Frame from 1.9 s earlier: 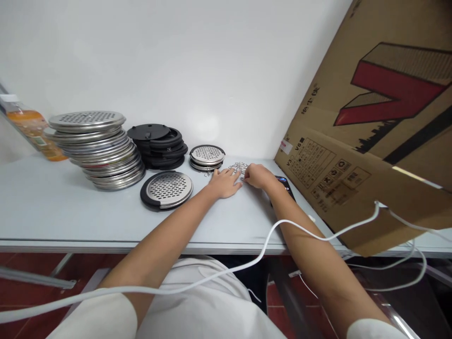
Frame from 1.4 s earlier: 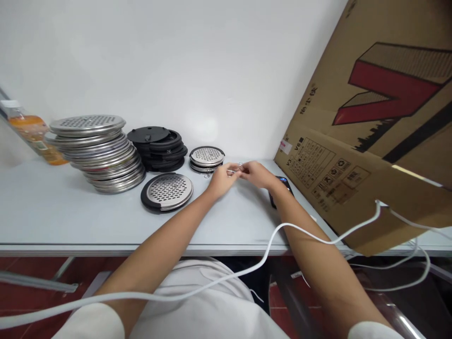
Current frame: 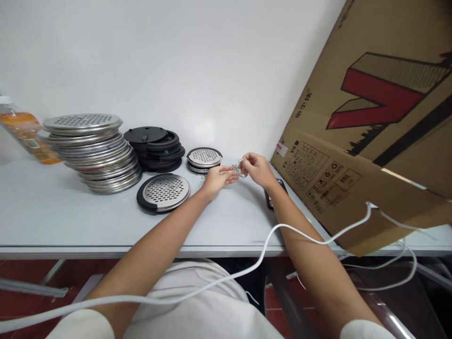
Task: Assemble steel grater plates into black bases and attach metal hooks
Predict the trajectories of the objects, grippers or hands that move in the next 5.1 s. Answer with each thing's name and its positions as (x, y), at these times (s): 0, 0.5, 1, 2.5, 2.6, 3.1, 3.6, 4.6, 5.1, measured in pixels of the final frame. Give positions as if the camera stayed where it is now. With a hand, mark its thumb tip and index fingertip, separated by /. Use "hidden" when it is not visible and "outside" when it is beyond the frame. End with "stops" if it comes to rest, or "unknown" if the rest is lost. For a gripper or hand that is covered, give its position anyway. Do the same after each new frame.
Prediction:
small metal hook: (240, 167) (233, 167) (233, 164) (233, 165) (233, 164) (232, 164) (232, 165) (231, 167) (234, 168)
left hand: (234, 172)/(234, 169) (231, 164)/(231, 166) (231, 162)/(231, 166) (233, 165)/(233, 164) (232, 165)/(233, 164) (232, 164)/(232, 164) (233, 164)/(232, 167) (233, 171)/(234, 172) (234, 172)/(235, 179)
right hand: (241, 162)/(241, 166) (234, 164)/(235, 166) (236, 159)/(235, 159) (235, 161)/(237, 164) (235, 161)/(238, 164) (234, 162)/(237, 161) (232, 165)/(236, 167) stops

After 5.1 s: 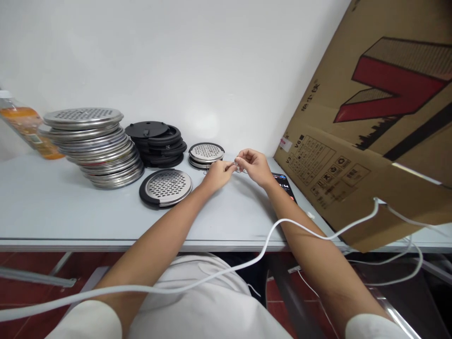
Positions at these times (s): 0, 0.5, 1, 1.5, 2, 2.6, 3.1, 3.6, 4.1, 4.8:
left hand: (236, 167)/(237, 174) (237, 161)/(229, 170) (235, 161)/(226, 169) (228, 160)/(224, 168) (229, 161)/(226, 168) (231, 161)/(229, 167) stops

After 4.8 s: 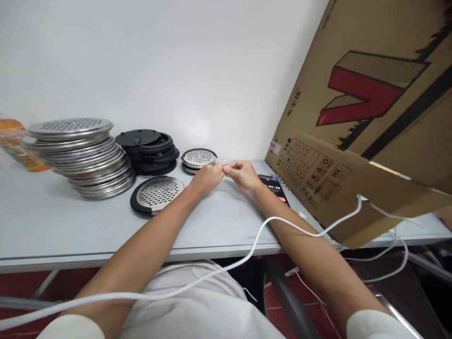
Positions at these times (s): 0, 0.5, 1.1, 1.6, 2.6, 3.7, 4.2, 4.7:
round steel grater plate in black base: (157, 196) (157, 196) (157, 196) (157, 196) (157, 196) (161, 196) (161, 177) (187, 188)
small metal hook: (223, 167) (226, 165) (228, 165) (229, 166) (228, 164) (223, 170) (213, 173) (210, 167)
left hand: (225, 169)/(221, 174) (224, 168)/(222, 173) (226, 170)/(223, 178) (226, 171)/(220, 179) (229, 165)/(229, 174) (156, 221)/(164, 188) (152, 176)/(155, 175) (178, 185)/(178, 176)
right hand: (225, 169)/(227, 170) (230, 161)/(230, 163) (231, 160)/(230, 160) (231, 163)/(232, 160) (231, 160)/(230, 160) (223, 166)/(228, 164) (214, 173)/(212, 172) (211, 169)/(210, 169)

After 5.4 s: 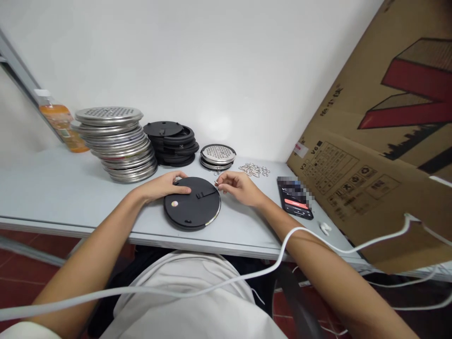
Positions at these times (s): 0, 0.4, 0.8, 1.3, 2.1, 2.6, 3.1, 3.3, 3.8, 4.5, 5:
round steel grater plate in black base: (192, 202) (188, 193) stops
small metal hook: (217, 184) (216, 192) (214, 197) (211, 202) (207, 206) stops
left hand: (192, 191)/(191, 183) (185, 185)/(190, 177) (192, 181)/(196, 179) (210, 210)/(211, 196) (206, 212)/(208, 198) (206, 211)/(208, 198) (207, 212)/(208, 200) (207, 212)/(208, 200) (206, 212)/(207, 202) stops
right hand: (218, 187)/(219, 186) (219, 195)/(216, 193) (218, 199)/(215, 197) (214, 203)/(213, 200) (211, 207)/(209, 209) (211, 203)/(211, 208) (210, 207)/(210, 209) stops

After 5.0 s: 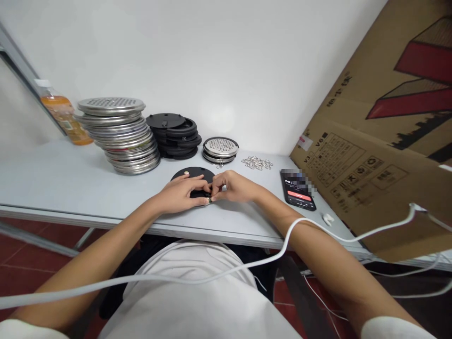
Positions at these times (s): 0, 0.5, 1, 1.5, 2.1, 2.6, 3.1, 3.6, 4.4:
right hand: (212, 200)/(213, 201) (214, 199)/(214, 201) (214, 196)/(216, 199) (215, 195)/(217, 198) (213, 197)/(215, 199) (216, 194)/(216, 200) (217, 191)/(217, 199) (212, 197)/(209, 198) (213, 195)/(211, 198)

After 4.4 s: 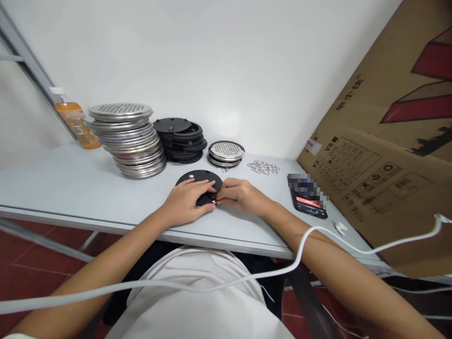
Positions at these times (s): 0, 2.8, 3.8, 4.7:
round steel grater plate in black base: (198, 189) (203, 190) (207, 195) (209, 197)
small metal hook: (215, 202) (216, 196) (218, 203) (220, 211)
left hand: (215, 206)/(216, 191) (213, 192)/(212, 193) (219, 219)/(217, 190) (220, 217)/(225, 198)

